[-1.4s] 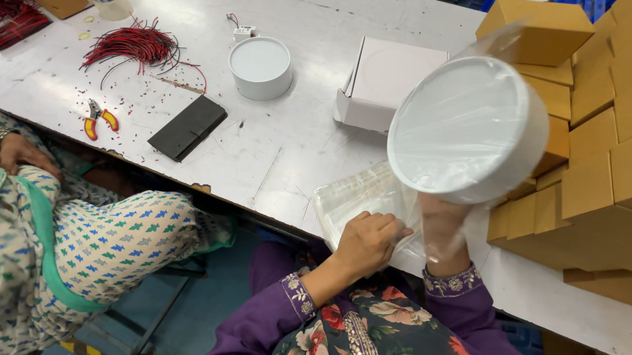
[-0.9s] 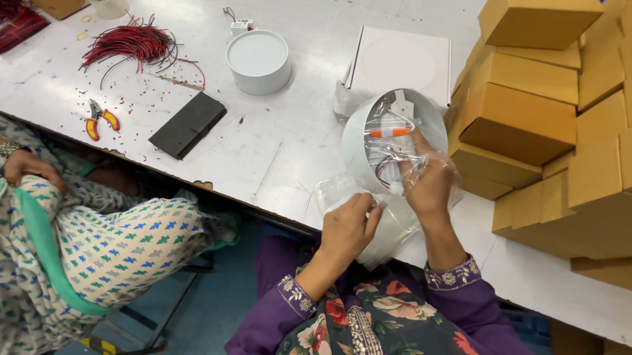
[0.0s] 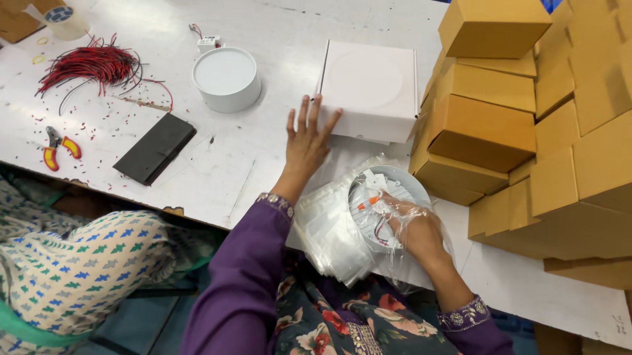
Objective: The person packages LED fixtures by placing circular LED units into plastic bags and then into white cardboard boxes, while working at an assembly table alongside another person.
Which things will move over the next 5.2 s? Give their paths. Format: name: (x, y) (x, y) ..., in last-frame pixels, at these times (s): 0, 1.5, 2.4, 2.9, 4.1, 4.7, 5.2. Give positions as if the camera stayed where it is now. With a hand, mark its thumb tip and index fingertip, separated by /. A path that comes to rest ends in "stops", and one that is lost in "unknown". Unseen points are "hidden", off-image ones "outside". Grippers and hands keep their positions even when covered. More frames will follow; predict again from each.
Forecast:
round white LED fixture in a clear bag: (388, 207) (380, 205) (382, 200) (288, 147) (267, 175) (279, 169) (276, 178)
white cardboard box: (368, 84) (344, 99) (319, 104) (230, 174) (260, 181) (272, 172) (272, 173)
left hand: (324, 137)/(336, 99) (292, 86)/(294, 66) (214, 64)/(218, 59) (139, 84)/(141, 79) (274, 120)/(269, 97) (295, 122)/(288, 111) (299, 141)/(298, 138)
right hand: (387, 216)/(384, 197) (377, 201)/(378, 188) (384, 211)/(375, 180) (305, 167)/(277, 142) (284, 181)/(285, 151) (332, 161)/(335, 142) (289, 178)/(304, 141)

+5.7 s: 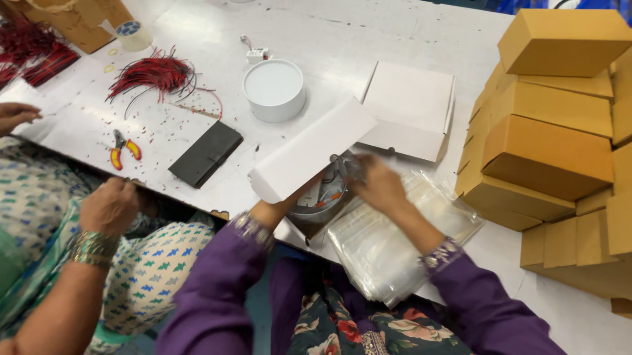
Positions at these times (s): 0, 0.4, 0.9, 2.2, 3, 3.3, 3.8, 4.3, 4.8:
round white LED fixture in a clear bag: (321, 192) (306, 187) (306, 187) hidden hidden hidden hidden hidden hidden
white cardboard box: (316, 187) (306, 189) (305, 185) (312, 190) (308, 191) (300, 182) (288, 174) (284, 179) (285, 168)
left hand: (341, 159)/(337, 142) (253, 191)/(220, 167) (259, 179)/(224, 150) (309, 257)/(290, 241) (303, 256)/(277, 220) (291, 229)/(266, 200) (244, 165)/(229, 149) (237, 168)/(245, 150) (243, 153)/(241, 135)
right hand: (344, 181)/(355, 156) (364, 149)/(395, 93) (343, 136)/(345, 89) (385, 189)/(377, 178) (372, 205)/(359, 164) (364, 183)/(353, 149) (338, 130)/(332, 112) (344, 183)/(346, 154) (400, 312)/(409, 296)

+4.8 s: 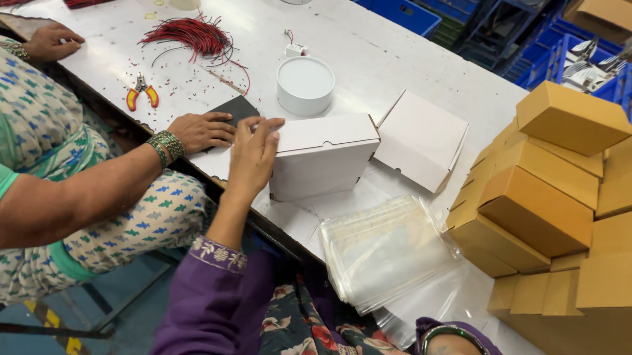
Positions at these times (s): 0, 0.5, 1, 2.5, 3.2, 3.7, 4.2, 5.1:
white cardboard box: (321, 158) (322, 161) (323, 158) (376, 124) (405, 132) (427, 138) (433, 137) (448, 137)
white cardboard box: (420, 139) (420, 139) (420, 139) hidden (416, 130) (321, 156) (335, 157) (344, 164)
left hand: (277, 137)/(279, 121) (326, 172)/(316, 116) (324, 175)/(316, 116) (356, 151)/(372, 111) (333, 145)/(355, 145) (291, 175)/(269, 160) (302, 180)/(287, 165) (306, 186)/(296, 169)
right hand: (395, 312)/(409, 296) (409, 323)/(423, 316) (407, 269)/(420, 267) unknown

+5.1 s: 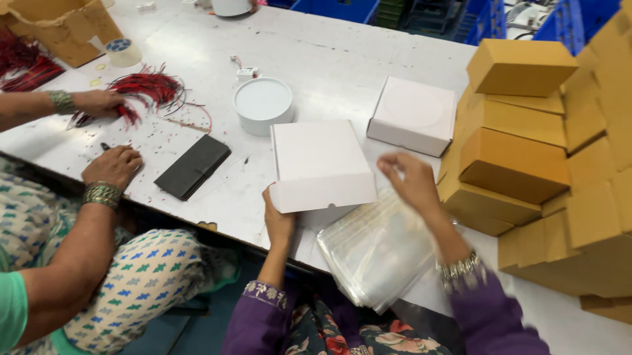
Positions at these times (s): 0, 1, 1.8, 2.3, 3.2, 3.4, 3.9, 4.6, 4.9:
white cardboard box: (321, 166) (316, 162) (322, 159) (327, 161) (341, 161) stops
single clear plastic bag: (420, 306) (420, 306) (420, 306) (420, 306) (420, 306) (420, 306) (461, 280) (449, 263) (444, 267)
yellow-brown cardboard carton: (521, 67) (511, 52) (517, 59) (517, 59) hidden hidden hidden hidden hidden
left hand: (289, 197)/(275, 184) (286, 195)/(273, 183) (294, 194)/(278, 178) (300, 193)/(280, 181) (288, 193)/(277, 184) (345, 246)/(332, 224) (356, 279)/(392, 276) (355, 263)/(383, 258) (355, 265)/(381, 256)
right hand: (380, 167)/(385, 160) (441, 66)/(435, 47) (321, 205)/(309, 197) (332, 184)/(325, 131) (437, 227)/(440, 204) (477, 284)/(490, 258) (472, 316)/(456, 300) (482, 293)/(481, 287) (465, 295)/(460, 287)

